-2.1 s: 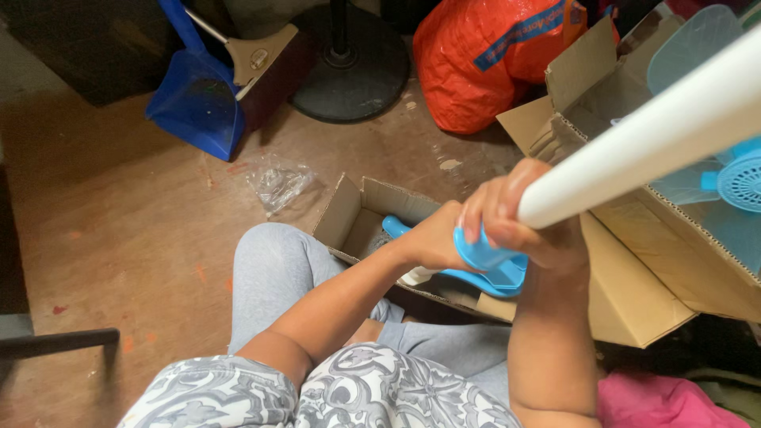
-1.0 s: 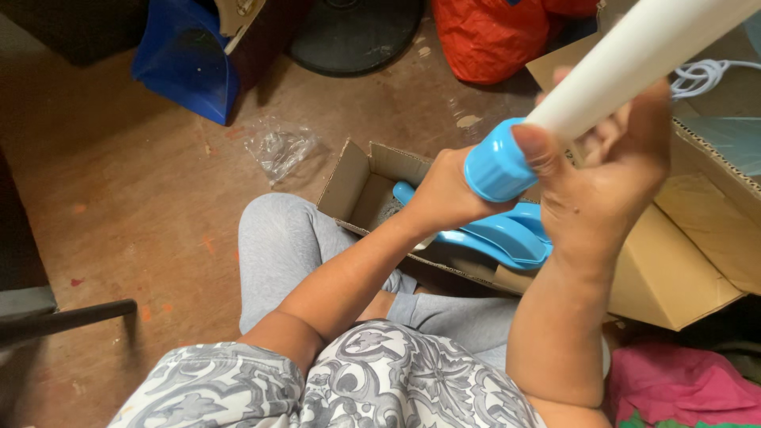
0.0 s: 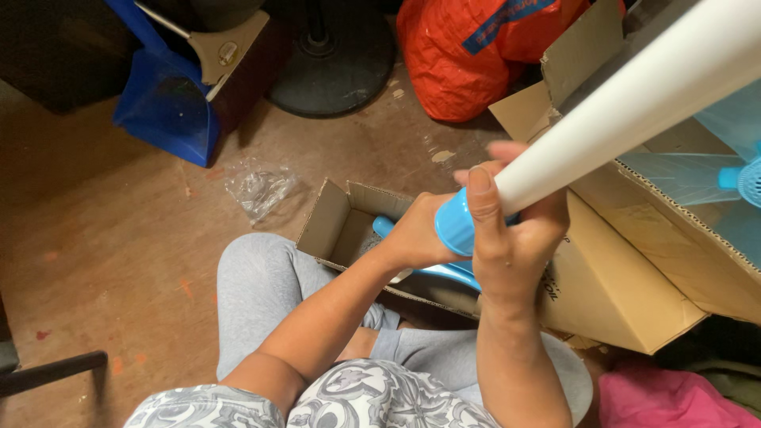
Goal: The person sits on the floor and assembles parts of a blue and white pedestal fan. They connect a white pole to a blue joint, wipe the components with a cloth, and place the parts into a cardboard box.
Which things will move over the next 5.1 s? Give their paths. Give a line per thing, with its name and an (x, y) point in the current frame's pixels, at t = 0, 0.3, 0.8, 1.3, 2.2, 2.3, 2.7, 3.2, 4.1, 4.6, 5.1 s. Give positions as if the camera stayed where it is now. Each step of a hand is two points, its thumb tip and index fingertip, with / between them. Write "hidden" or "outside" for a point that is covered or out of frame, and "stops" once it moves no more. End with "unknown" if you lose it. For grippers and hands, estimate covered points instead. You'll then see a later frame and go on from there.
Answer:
long white pole with forked end: (612, 121) (573, 86) (646, 65) (665, 75) outside (725, 128) (756, 144) outside outside outside (748, 171)
white threaded pole with wide socket end: (401, 276) (400, 264) (399, 277) (398, 290) (405, 299) (401, 305) (381, 273) (377, 273) (377, 279) (457, 260) (373, 277)
blue plastic collar joint: (461, 221) (446, 226) (458, 214) (447, 259) (483, 276) (486, 260) (488, 232) (484, 240) (491, 250) (484, 253) (479, 250)
left hand: (480, 249)/(481, 219) (458, 248)/(467, 191) (474, 240)/(474, 207) (466, 271)/(468, 237) (486, 286)/(495, 239) (492, 280)/(499, 227) (495, 255)/(487, 215) (486, 267)/(492, 233) (501, 279)/(508, 234) (483, 281)/(491, 247) (489, 271)/(489, 239)
right hand: (466, 173)/(494, 155) (441, 181)/(458, 180) (451, 181)/(501, 152) (441, 240)/(455, 200) (487, 255)/(486, 223) (493, 241)/(502, 179) (562, 180)/(621, 135) (576, 178)/(574, 195) (616, 171)/(630, 173) (589, 218)/(585, 206) (580, 177)/(612, 155)

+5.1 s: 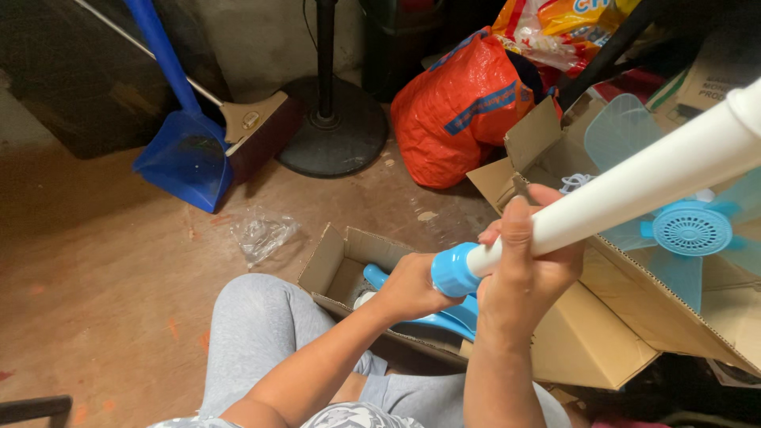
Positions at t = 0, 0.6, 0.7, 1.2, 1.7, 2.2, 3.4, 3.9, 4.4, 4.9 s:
long white pole with forked end: (601, 204) (604, 215) (585, 182) (595, 193) (619, 212) (602, 196) (653, 237) (702, 251) (627, 220) (616, 218)
white threaded pole with wide socket end: (369, 300) (428, 284) (428, 273) (379, 298) (396, 318) hidden (419, 290) (431, 287) (425, 288) (410, 267)
blue plastic collar joint: (455, 270) (453, 275) (450, 259) (453, 259) (458, 273) (457, 265) (514, 268) (561, 271) (496, 274) (487, 280)
left hand: (463, 296)/(464, 271) (458, 308)/(463, 289) (461, 289)/(463, 266) (469, 277)/(463, 254) (469, 304)/(473, 282) (469, 290)/(468, 270) (483, 303)/(494, 278) (445, 308)/(451, 293) (458, 305)/(456, 277) (442, 259)/(444, 227)
right hand: (514, 207)/(534, 197) (522, 244)/(504, 211) (508, 213)/(517, 176) (508, 192)/(504, 215) (518, 243)/(505, 210) (512, 206)/(512, 219) (585, 233)/(574, 247) (659, 246)/(645, 262) (548, 234)/(543, 247) (525, 240)/(524, 252)

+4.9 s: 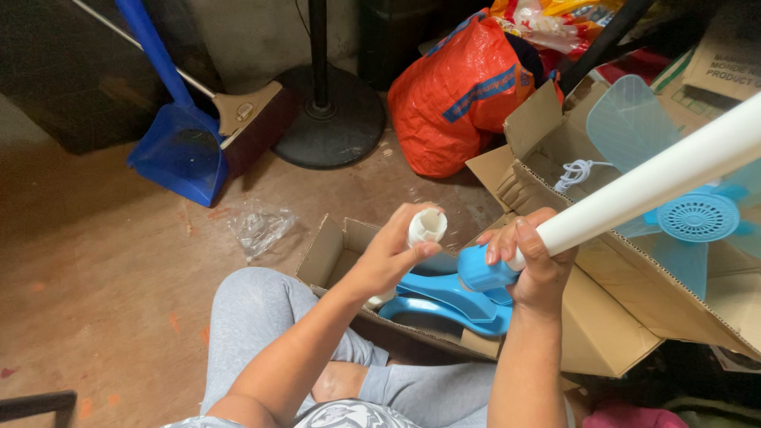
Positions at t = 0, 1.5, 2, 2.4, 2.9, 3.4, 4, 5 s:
long white pole with forked end: (618, 200) (566, 191) (569, 182) (569, 178) (576, 200) (593, 226) (458, 267) (456, 260)
white threaded pole with wide socket end: (404, 256) (401, 290) (395, 282) stops
blue plastic collar joint: (485, 267) (449, 281) (438, 270) (441, 269) (437, 273) (427, 269) (412, 256) (417, 260)
left hand: (440, 248)/(441, 214) (357, 243)/(327, 245) (457, 297)/(437, 220) (455, 296)/(448, 236) (448, 298)/(444, 246) (436, 294)/(436, 245) (425, 275)/(416, 228) (421, 270)/(419, 227)
right hand: (523, 225)/(523, 238) (466, 233)/(469, 245) (455, 225)/(456, 235) (458, 227)/(459, 234) (488, 225)/(488, 226) (524, 225)/(526, 223) (453, 274)/(470, 271) (398, 298)/(399, 280)

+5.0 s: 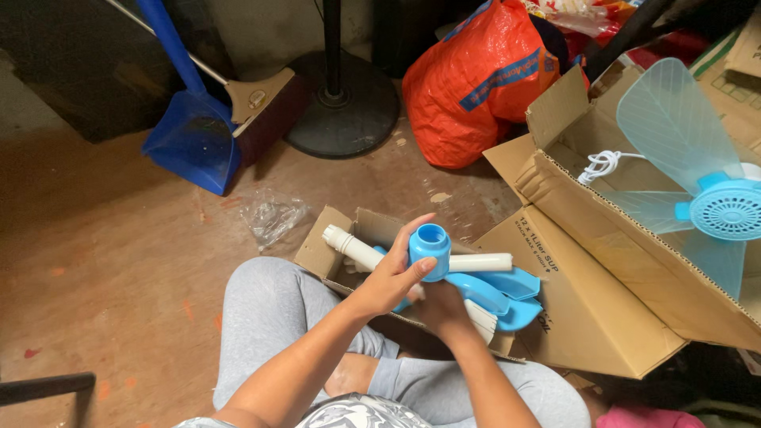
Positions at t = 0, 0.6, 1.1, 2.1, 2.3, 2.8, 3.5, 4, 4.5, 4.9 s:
blue plastic collar joint: (429, 252) (434, 259) (442, 261) (452, 245) (451, 242) (446, 233) (457, 228) (444, 213) (449, 231) (442, 210)
gray cloth: hidden hidden hidden (411, 316) (408, 317) (486, 249) (469, 194) (448, 207) (464, 208) (452, 209)
left hand: (434, 263)/(432, 218) (433, 268)/(439, 224) (441, 271)/(450, 227) (448, 248)/(464, 211) (447, 246)/(463, 209) (451, 232)/(454, 203) (440, 207)/(450, 191) (435, 203)/(445, 204) (438, 205)/(452, 209) (431, 205)/(441, 208)
right hand: (409, 291)/(410, 272) (388, 246)/(385, 230) (450, 281)/(452, 233) (417, 294)/(415, 284) (424, 298)/(419, 297) (492, 263)/(485, 260) (501, 198)/(479, 196) (456, 199)/(454, 192) (494, 203)/(473, 207) (450, 211)/(452, 196)

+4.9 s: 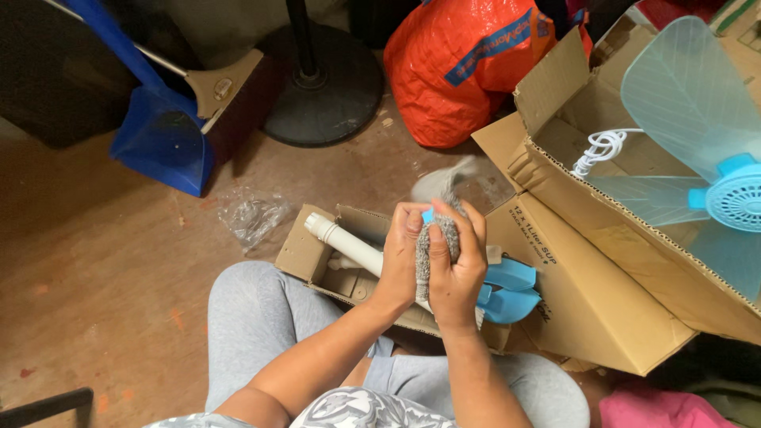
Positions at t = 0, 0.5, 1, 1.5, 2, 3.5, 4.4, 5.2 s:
blue plastic collar joint: (429, 221) (445, 240) (437, 262) (457, 265) (440, 259) (451, 243) (453, 271) (442, 247)
gray cloth: (440, 224) (474, 220) (451, 224) (497, 238) (462, 244) (505, 229) (498, 265) (464, 288)
left hand: (417, 216)/(431, 214) (432, 227)/(443, 212) (431, 214)/(455, 213) (445, 246)/(464, 240) (437, 250)/(447, 236) (457, 273)/(436, 204) (469, 311)/(450, 236) (441, 257)/(443, 219)
right hand: (436, 228)/(440, 207) (499, 218)/(475, 215) (468, 236)/(461, 243) (535, 215)/(507, 240) (477, 228)/(514, 201) (543, 235)/(511, 210) (515, 249)/(514, 227) (451, 275)/(507, 220)

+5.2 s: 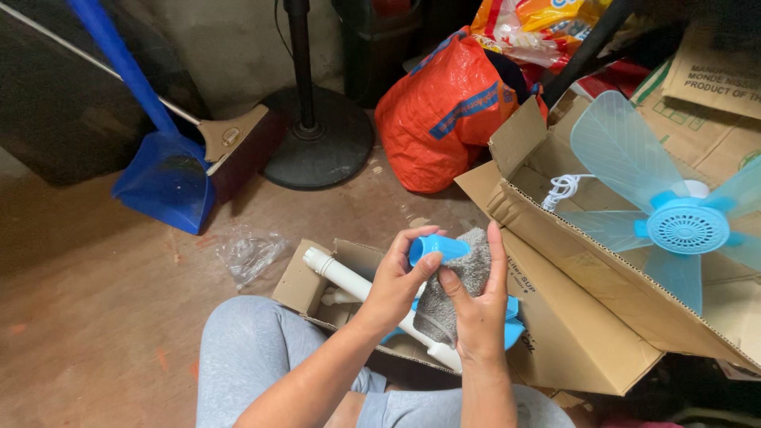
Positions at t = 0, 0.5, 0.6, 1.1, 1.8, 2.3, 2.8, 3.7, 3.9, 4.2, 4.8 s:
blue plastic collar joint: (438, 251) (441, 256) (439, 252) (444, 259) (443, 260) (443, 263) (438, 260) (438, 261) (440, 258) (444, 256) (440, 268)
gray cloth: (457, 283) (455, 285) (453, 283) (465, 279) (464, 269) (464, 266) (456, 269) (457, 271) (455, 268) (461, 264) (465, 255)
left hand: (438, 257)/(437, 231) (441, 266)/(436, 245) (432, 256)/(431, 243) (428, 261)/(430, 261) (435, 265)/(441, 263) (425, 260)/(445, 272) (417, 258)/(456, 272) (424, 262)/(461, 276) (423, 259)/(457, 269) (429, 263)/(456, 276) (442, 269)/(456, 275)
right hand: (446, 271)/(487, 230) (453, 267)/(494, 231) (437, 275)/(488, 229) (451, 267)/(491, 229) (453, 271)/(495, 225) (449, 276)/(486, 230) (443, 281)/(475, 229) (454, 280)/(487, 224) (445, 280)/(481, 225) (469, 248)/(493, 219) (471, 243)/(483, 224)

